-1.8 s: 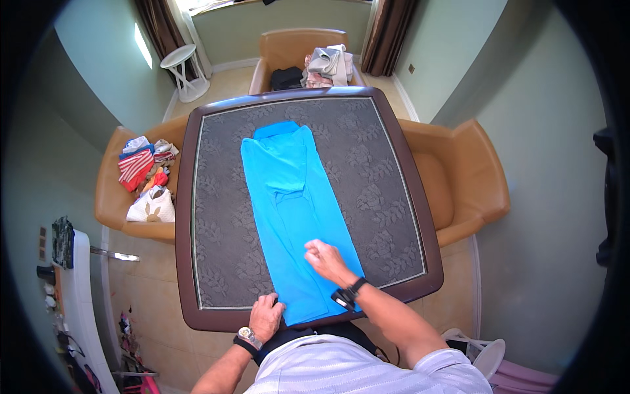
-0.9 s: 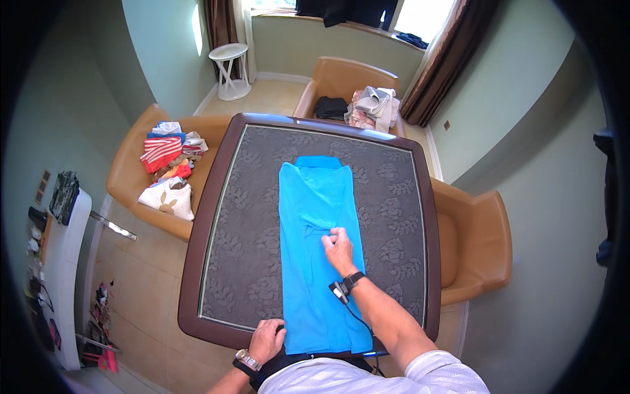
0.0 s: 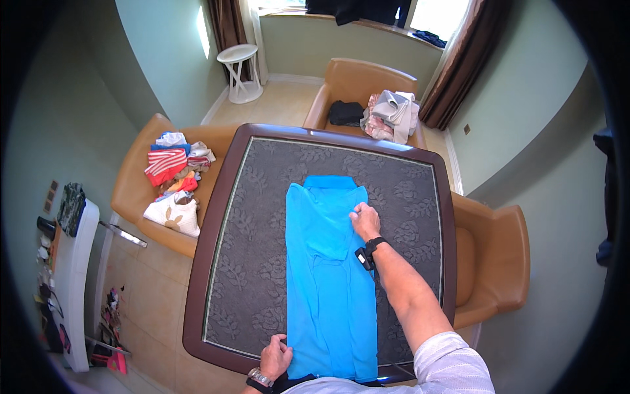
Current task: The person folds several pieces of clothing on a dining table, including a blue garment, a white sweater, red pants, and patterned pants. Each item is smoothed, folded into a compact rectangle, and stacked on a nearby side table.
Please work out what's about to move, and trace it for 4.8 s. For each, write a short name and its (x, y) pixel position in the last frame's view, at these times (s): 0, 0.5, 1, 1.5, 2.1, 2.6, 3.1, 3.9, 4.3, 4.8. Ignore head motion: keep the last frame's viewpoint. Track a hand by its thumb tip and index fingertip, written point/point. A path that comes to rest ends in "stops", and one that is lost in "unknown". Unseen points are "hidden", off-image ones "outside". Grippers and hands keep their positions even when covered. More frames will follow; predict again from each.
bright blue polo shirt: (331, 270) (331, 270) (328, 273) (328, 273) (327, 275) (328, 266) (326, 253) (327, 251) (326, 253) (330, 298)
left hand: (291, 349)/(283, 337) (290, 351)/(283, 339) (288, 349)/(281, 337) (291, 361)/(280, 342) (285, 373)/(290, 369) (283, 324)/(283, 321) (288, 281)/(282, 275) (299, 325)/(300, 310) (294, 323)/(297, 316) (299, 363)/(296, 360)
right hand: (351, 214)/(358, 210) (363, 200)/(367, 200) (358, 257)/(359, 250) (370, 361)/(373, 350) (371, 369)/(366, 363) (379, 310)/(377, 306) (371, 271)/(378, 262) (366, 320)/(366, 307) (368, 317)/(368, 313) (378, 352)/(375, 347)

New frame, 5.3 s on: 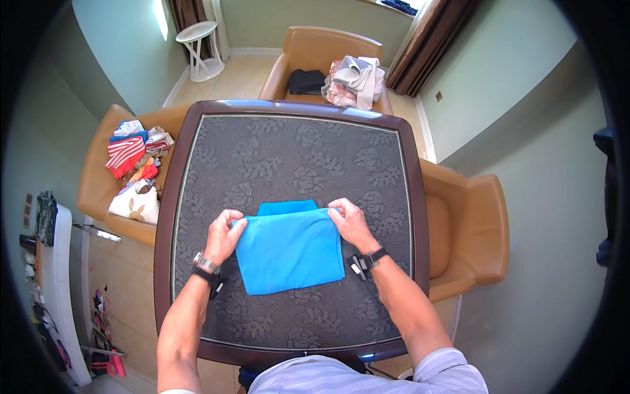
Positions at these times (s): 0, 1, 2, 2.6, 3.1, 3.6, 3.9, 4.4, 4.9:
bright blue polo shirt: (289, 248) (289, 245) (290, 247) (289, 248) (274, 299) (196, 328) (125, 339) (98, 345) (54, 288)
left hand: (245, 223)/(239, 217) (279, 263)/(267, 235) (257, 258)/(249, 257) (267, 256)/(267, 260) (250, 296)/(253, 289) (192, 325)/(199, 312) (144, 344)/(148, 332) (122, 355)/(124, 346) (78, 306)/(82, 299)
right hand: (329, 213)/(332, 206) (309, 246)/(314, 223) (330, 252)/(342, 248) (325, 252)/(327, 248) (306, 305)/(302, 294) (246, 323)/(247, 306) (165, 329)/(167, 319) (124, 326)/(129, 324) (81, 273)/(84, 272)

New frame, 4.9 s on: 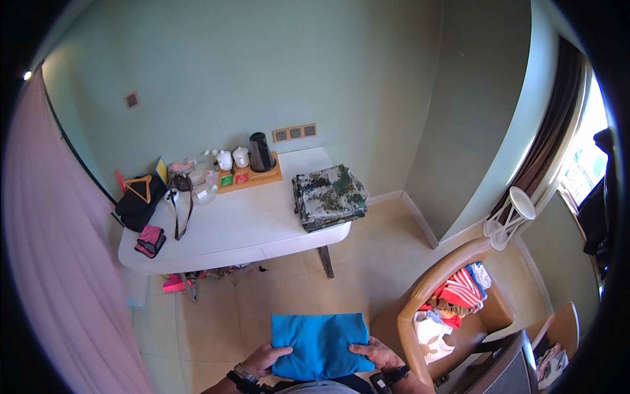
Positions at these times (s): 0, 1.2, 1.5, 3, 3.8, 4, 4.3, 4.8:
bright blue polo shirt: (321, 346) (326, 191) (326, 187) (332, 188) stops
left hand: (292, 349)/(297, 341) (306, 212)/(308, 212) (303, 213)/(305, 214) (317, 207)/(320, 192) (387, 331)/(399, 327) (408, 339)/(415, 335) (416, 325)/(421, 317) (410, 334)/(415, 329)
right hand: (350, 348)/(343, 339) (353, 203)/(354, 206) (350, 203)/(352, 206) (336, 229)/(341, 218) (339, 393)/(343, 393) outside outside outside

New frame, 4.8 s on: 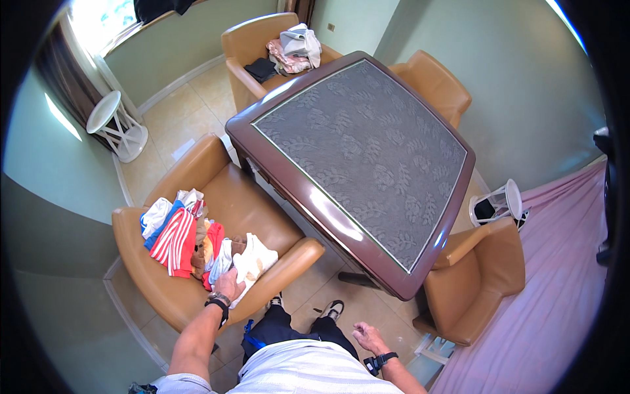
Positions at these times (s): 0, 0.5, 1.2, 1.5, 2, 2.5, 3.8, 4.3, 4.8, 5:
white sweater with pink cuffs: (251, 264) (283, 258) (395, 214) (381, 215) (386, 218) (391, 211) (403, 174) (412, 187) (416, 183) (415, 182)
left hand: (243, 284)/(235, 277) (260, 260)/(253, 248) (383, 239)/(383, 226) (368, 250)/(366, 235) (357, 247)/(348, 240) (361, 237)/(355, 219) (381, 213)/(371, 211) (410, 231)/(401, 236) (373, 181)/(362, 175) (373, 183)/(362, 182)
right hand: (352, 331)/(354, 324) (383, 307)/(380, 297) (424, 288)/(421, 279) (421, 252)/(422, 238) (406, 214)/(402, 209) (426, 192)/(418, 197) (424, 175)/(422, 173) (435, 187)/(432, 179) (405, 147)/(401, 137) (402, 150)/(399, 144)

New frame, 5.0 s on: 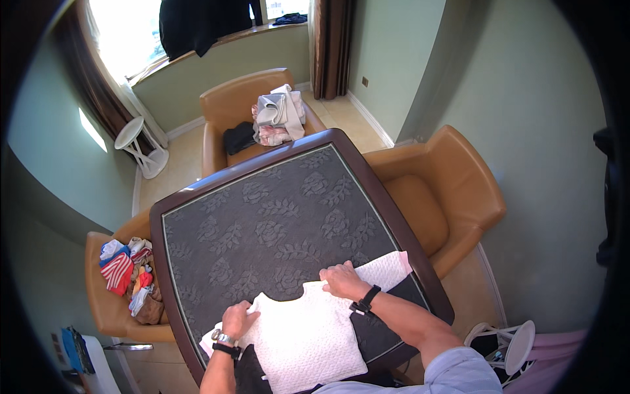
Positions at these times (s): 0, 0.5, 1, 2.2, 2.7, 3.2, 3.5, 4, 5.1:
white sweater with pink cuffs: (305, 337) (296, 306) (289, 307) (292, 314) (308, 327) (304, 322) (305, 322) (300, 321) (296, 318)
left hand: (257, 313)/(248, 306) (272, 301)/(266, 286) (286, 347)/(276, 334) (282, 358)/(275, 346) (279, 317)/(275, 309) (280, 297)/(281, 299) (287, 293)/(287, 298) (262, 312)/(261, 315) (204, 328)/(210, 322)
right hand: (325, 287)/(326, 278) (311, 285)/(307, 269) (338, 304)/(336, 284) (385, 257)/(399, 248) (335, 280)/(341, 265) (327, 321)/(328, 315) (329, 320)/(329, 315) (325, 316)/(325, 310) (303, 298)/(302, 276)

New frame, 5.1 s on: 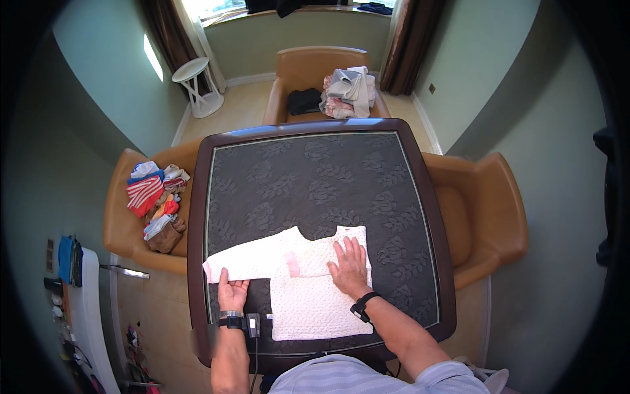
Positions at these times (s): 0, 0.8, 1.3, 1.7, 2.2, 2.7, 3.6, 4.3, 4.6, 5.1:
white sweater with pink cuffs: (317, 283) (319, 283) (319, 282) (318, 283) (320, 280) (319, 258) stops
left hand: (221, 268)/(228, 264) (315, 292)/(317, 271) (288, 333)/(284, 316) (276, 337)/(280, 326) (269, 319)/(270, 317) (264, 242)/(261, 238) (305, 274)/(298, 248) (291, 265)/(280, 241) (315, 272)/(308, 251) (274, 264)/(260, 246)
right hand: (330, 265)/(336, 243) (350, 263)/(352, 252) (365, 308)/(363, 296) (370, 326)/(364, 318) (371, 298)/(374, 291) (363, 232)/(364, 235) (329, 265)/(333, 244) (345, 247)/(356, 226) (323, 266)/(325, 247) (369, 256)/(376, 237)

